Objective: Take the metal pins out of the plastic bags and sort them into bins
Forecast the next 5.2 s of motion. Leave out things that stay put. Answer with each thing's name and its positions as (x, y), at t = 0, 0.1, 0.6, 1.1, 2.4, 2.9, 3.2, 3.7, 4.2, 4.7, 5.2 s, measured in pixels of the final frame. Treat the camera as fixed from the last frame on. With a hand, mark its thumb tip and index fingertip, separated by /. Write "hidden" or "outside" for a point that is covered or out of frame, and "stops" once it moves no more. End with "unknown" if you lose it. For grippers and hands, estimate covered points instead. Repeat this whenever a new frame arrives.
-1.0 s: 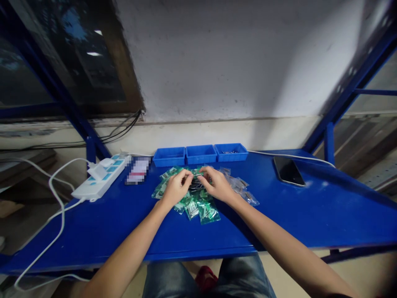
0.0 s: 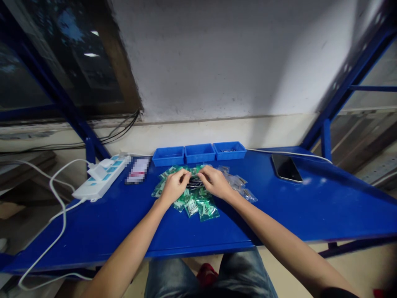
left hand: (189, 174)/(189, 181) (189, 174)/(189, 181) (189, 174)/(190, 177) (190, 174)/(190, 178) (189, 174)/(190, 177) (191, 176)/(191, 177) (190, 175)/(190, 177) (189, 176)/(190, 176) (189, 175)/(193, 172) (188, 174)/(192, 173) (186, 174)/(190, 173)

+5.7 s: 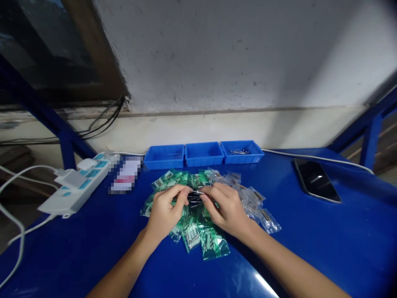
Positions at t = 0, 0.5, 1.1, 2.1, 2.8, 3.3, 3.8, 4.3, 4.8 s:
silver metal pin: (198, 192) (249, 143) hidden hidden hidden hidden hidden hidden hidden
silver metal pin: hidden hidden (201, 192) (196, 193) (195, 192) (193, 192) (198, 190) (207, 190) (204, 190)
left hand: (186, 191)/(190, 195) (191, 198)/(193, 193) (186, 196)/(188, 200) (188, 190)/(190, 186) (189, 196)/(193, 200) (192, 197)/(193, 205) (188, 194)/(193, 196) unknown
right hand: (204, 197)/(199, 194) (253, 154)/(254, 150) (206, 194)/(203, 189) (206, 194)/(202, 195) (184, 239)/(179, 200) (204, 206)/(191, 198) (210, 193)/(208, 195) (213, 188)/(213, 195) (211, 189)/(215, 199)

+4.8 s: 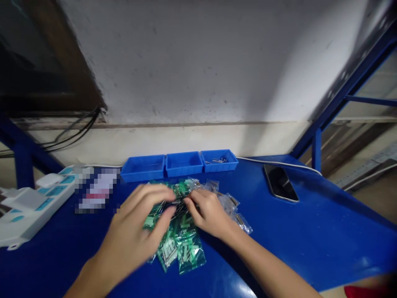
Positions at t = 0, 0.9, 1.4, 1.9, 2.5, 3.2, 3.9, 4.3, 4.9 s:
silver metal pin: (181, 202) (176, 203) (174, 203) (173, 206) (177, 203) (177, 203) (219, 179) (306, 144) (216, 164)
left hand: (155, 247)/(156, 232) (174, 205)/(176, 202) (170, 205)/(170, 200) (166, 204)/(166, 211) (170, 208)/(172, 204) (168, 206)/(170, 203) (180, 213)/(181, 213) (177, 216)/(180, 216) (169, 208)/(171, 214)
right hand: (186, 200)/(191, 210) (184, 203)/(183, 209) (184, 205)/(182, 208) (181, 207)/(180, 207) (185, 200)/(188, 213) (184, 203)/(183, 208) (230, 188)/(229, 187) (305, 161)/(338, 153) (227, 161)/(228, 155)

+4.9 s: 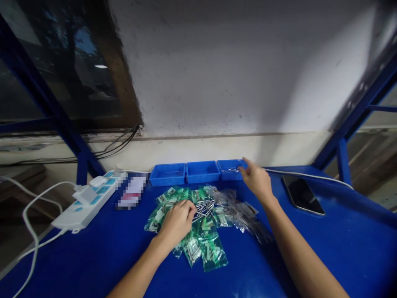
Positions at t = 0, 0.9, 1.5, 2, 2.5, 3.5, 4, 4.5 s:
left hand: (193, 208)/(194, 214) (191, 201)/(192, 206) (197, 206)/(199, 208) (194, 203)/(195, 208) (194, 202)/(196, 207) (196, 205)/(197, 212) (195, 205)/(196, 209) (195, 205)/(195, 207)
right hand: (245, 168)/(245, 162) (206, 206)/(204, 208) (207, 202)/(208, 211) unknown

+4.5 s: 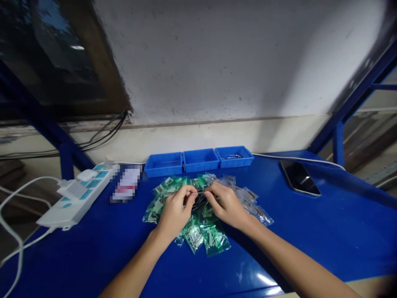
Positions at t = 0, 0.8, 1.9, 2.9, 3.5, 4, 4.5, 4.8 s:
silver metal pin: (201, 192) (202, 194) (199, 193) (200, 193) (202, 194) (228, 163) (246, 143) hidden
left hand: (194, 193)/(195, 194) (196, 195)/(197, 198) (192, 192)/(193, 199) (193, 193)/(194, 197) (194, 193)/(194, 199) (198, 196)/(200, 197) (195, 219)/(195, 206) (197, 209)/(197, 210)
right hand: (206, 192)/(205, 197) (206, 195)/(205, 199) (204, 196)/(202, 195) (207, 193)/(205, 196) (206, 197)/(204, 196) (236, 169)/(235, 169) (248, 149)/(250, 145) (226, 172)/(223, 172)

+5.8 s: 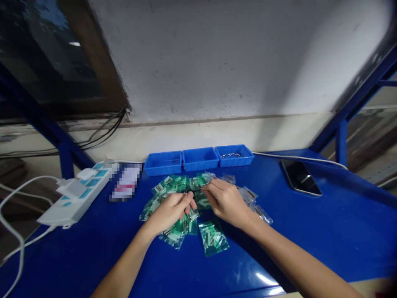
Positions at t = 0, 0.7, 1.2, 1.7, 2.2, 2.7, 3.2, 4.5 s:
small green plastic bag of pins: (200, 200) (202, 193) (214, 172) (211, 179) (199, 187) (196, 188) (201, 197) (198, 188)
pile of green plastic bags: (178, 210) (178, 210) (175, 207) (194, 212) (197, 215) stops
left hand: (192, 193)/(196, 211) (196, 198)/(203, 190) (175, 199)/(170, 180) (203, 199)/(195, 179) (189, 182)/(195, 182) (183, 185)/(180, 186) (196, 204)/(198, 209) (198, 195)/(195, 175)
right hand: (207, 193)/(203, 195) (204, 184)/(205, 198) (221, 169)/(216, 170) (216, 176)/(212, 176) (213, 195)/(198, 188) (215, 187)/(208, 187) (206, 185)/(206, 193) (209, 189)/(202, 186)

